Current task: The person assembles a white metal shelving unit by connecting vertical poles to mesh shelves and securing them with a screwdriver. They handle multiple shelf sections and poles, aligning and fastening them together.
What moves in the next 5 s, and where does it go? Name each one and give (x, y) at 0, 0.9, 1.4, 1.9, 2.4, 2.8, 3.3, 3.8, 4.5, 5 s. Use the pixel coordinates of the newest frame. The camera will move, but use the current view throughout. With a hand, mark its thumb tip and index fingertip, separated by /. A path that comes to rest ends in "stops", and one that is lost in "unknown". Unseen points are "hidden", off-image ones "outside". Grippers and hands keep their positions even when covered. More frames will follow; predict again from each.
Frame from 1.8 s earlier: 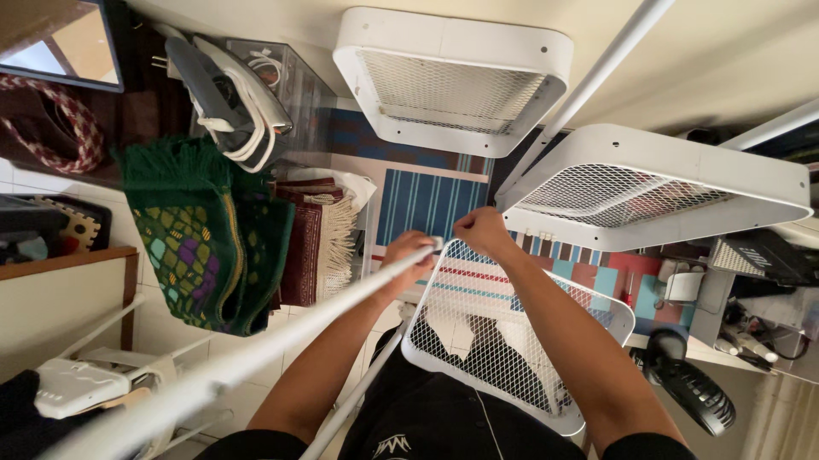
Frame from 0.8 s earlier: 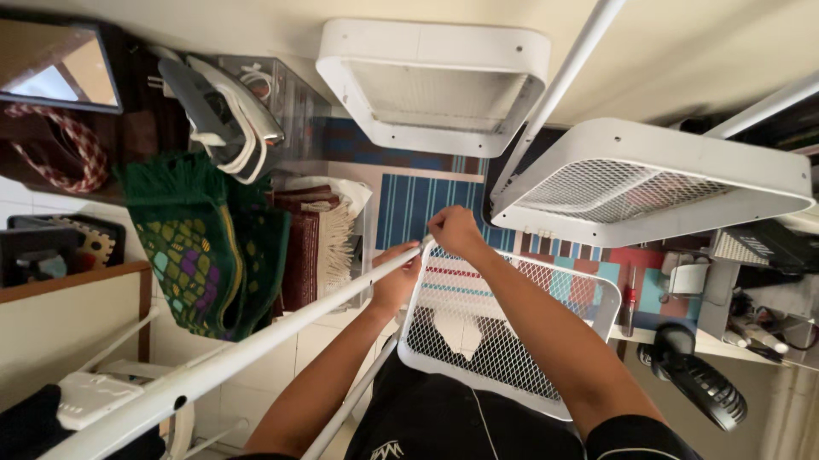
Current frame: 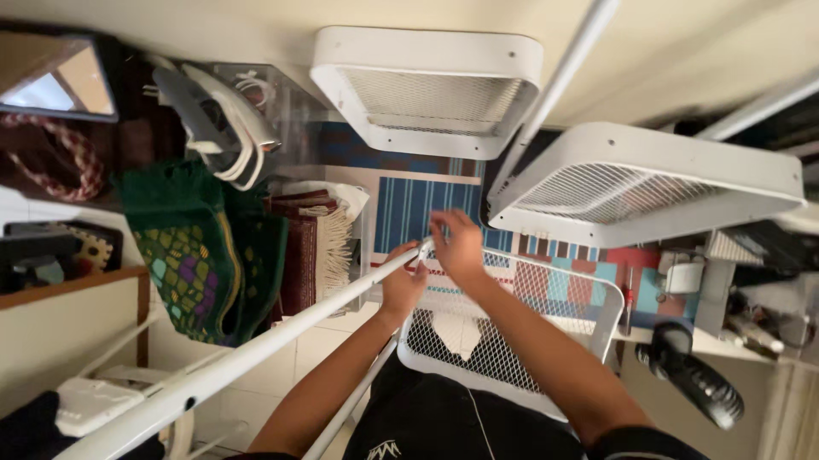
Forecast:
white U-shaped metal pole frame: (250, 354) (270, 366) (276, 367) (279, 365) (279, 360) (278, 359) (281, 363) (288, 358) (278, 360) (281, 365)
right hand: (434, 230)/(434, 221) (437, 259)/(439, 259) (434, 249)/(439, 248) (437, 250)/(439, 250) (432, 257)/(433, 250) (435, 255)/(436, 252) (436, 254)/(438, 256) (443, 255)/(440, 252) (437, 258)/(439, 257) (436, 256)/(436, 252)

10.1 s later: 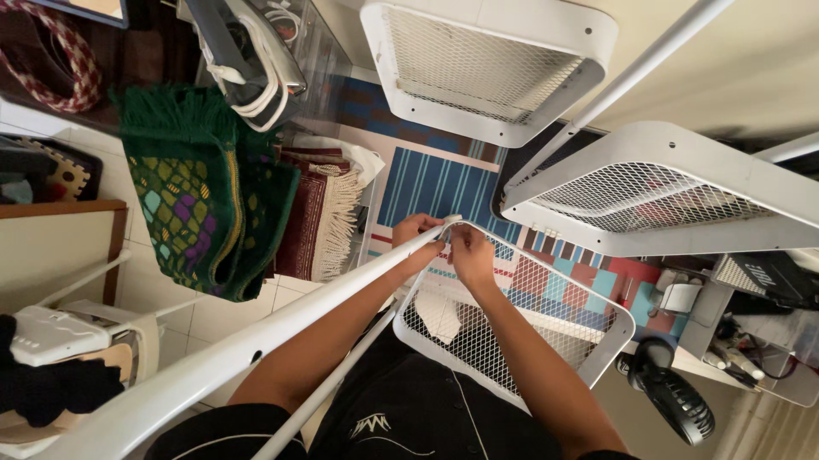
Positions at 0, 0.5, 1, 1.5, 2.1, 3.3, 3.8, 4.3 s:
white U-shaped metal pole frame: (275, 330) (273, 328) (270, 327) (272, 326) (268, 325) (266, 318) (247, 280) (224, 179)
left hand: (445, 239)/(441, 224) (446, 238)/(442, 226) (445, 237)/(441, 224) (445, 238)/(441, 224) (444, 240)/(441, 226) (443, 242)/(440, 228) (439, 235)/(436, 227) (440, 222)/(436, 215)
right hand: (456, 232)/(453, 236) (453, 223)/(447, 233) (451, 228)/(448, 232) (450, 232)/(449, 233) (452, 229)/(448, 233) (459, 236)/(451, 239) (571, 352)/(612, 345) (614, 307)/(609, 312)

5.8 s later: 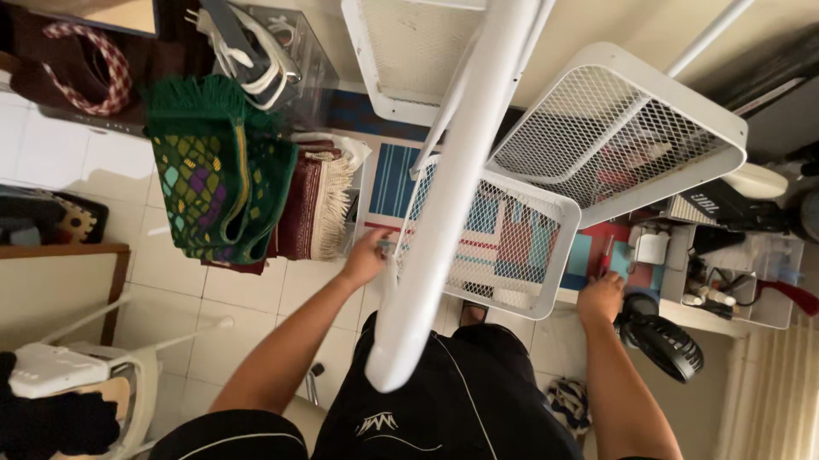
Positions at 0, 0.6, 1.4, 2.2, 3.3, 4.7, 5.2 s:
white mesh shelf basket: (489, 236) (502, 233) (476, 216) (482, 207) (483, 196) (524, 242) (526, 240)
white U-shaped metal pole frame: (458, 179) (535, 430) (467, 395) (470, 399) (382, 85) (355, 205) (355, 212)
red-handled screwdriver: (605, 262) (566, 315) (345, 257) (360, 233) (388, 300) (446, 351) (449, 349)
left hand: (386, 247)/(396, 235) (404, 265)/(414, 253) (389, 233)/(395, 238) (395, 228)/(394, 236) (417, 281)/(420, 271) (471, 319)/(477, 307) (472, 316)/(479, 307)
right hand: (590, 273)/(609, 272) (547, 315)/(558, 320) (341, 256)/(340, 254) (352, 228)/(345, 224) (384, 298)/(385, 303) (428, 339)/(439, 347) (432, 338)/(443, 347)

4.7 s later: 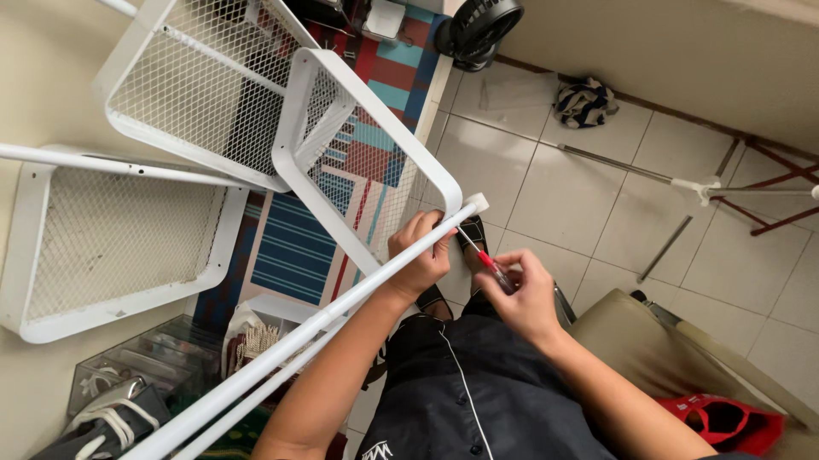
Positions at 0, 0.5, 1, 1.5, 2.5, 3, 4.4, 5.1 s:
white mesh shelf basket: (365, 160) (363, 158) (360, 159) (353, 150) (340, 163) (325, 164) (312, 184) (314, 184)
white U-shaped metal pole frame: (288, 349) (297, 350) (329, 343) (339, 351) (292, 374) (227, 282) (209, 154) (220, 157)
red-handled screwdriver: (488, 262) (488, 258) (483, 259) (483, 261) (480, 246) (459, 207) (442, 288) (431, 282)
left hand: (454, 226)/(443, 217) (452, 224)/(442, 215) (453, 227)/(442, 222) (453, 229)/(444, 226) (445, 225)/(437, 221) (421, 185)/(409, 186) (382, 135)/(377, 144) (391, 133)/(383, 147)
right hand: (482, 276)/(498, 263) (484, 271)/(499, 257) (490, 264)/(488, 271) (492, 260)/(481, 277) (485, 250)/(492, 256) (467, 222)/(483, 221) (443, 294)/(454, 287) (430, 293)/(440, 282)

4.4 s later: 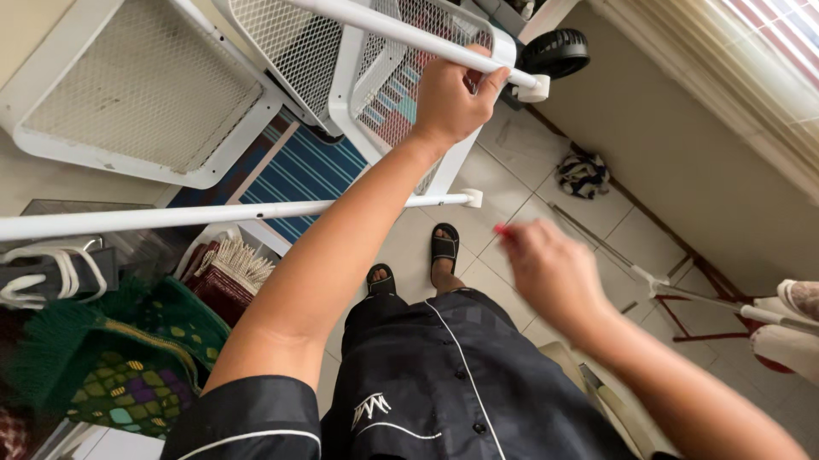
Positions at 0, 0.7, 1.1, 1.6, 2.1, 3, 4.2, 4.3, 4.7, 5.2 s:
white mesh shelf basket: (412, 89) (413, 91) (410, 91) (409, 91) (405, 90) (400, 94) (400, 99) stops
white U-shaped metal pole frame: (333, 10) (341, 19) (340, 30) (338, 38) (347, 37) (368, 46) (375, 47) (377, 51) (381, 53) (385, 54)
red-handled screwdriver: (502, 231) (472, 233) (470, 233) (477, 226) (480, 227) (476, 231) (477, 226) stops
left hand: (507, 67)/(494, 76) (514, 70)/(496, 82) (513, 74)/(496, 88) (513, 72)/(499, 82) (513, 73)/(500, 80) (511, 81)/(499, 89) (509, 83)/(497, 91) (510, 85)/(497, 93) stops
right hand: (502, 237)/(513, 234) (468, 243)/(480, 236) (473, 230)/(468, 247) (478, 237)/(479, 226) (482, 235)/(492, 233) (474, 237)/(492, 230) (473, 233)/(488, 236) (474, 229)/(486, 240) (473, 232)/(486, 233) (470, 235)/(482, 236)

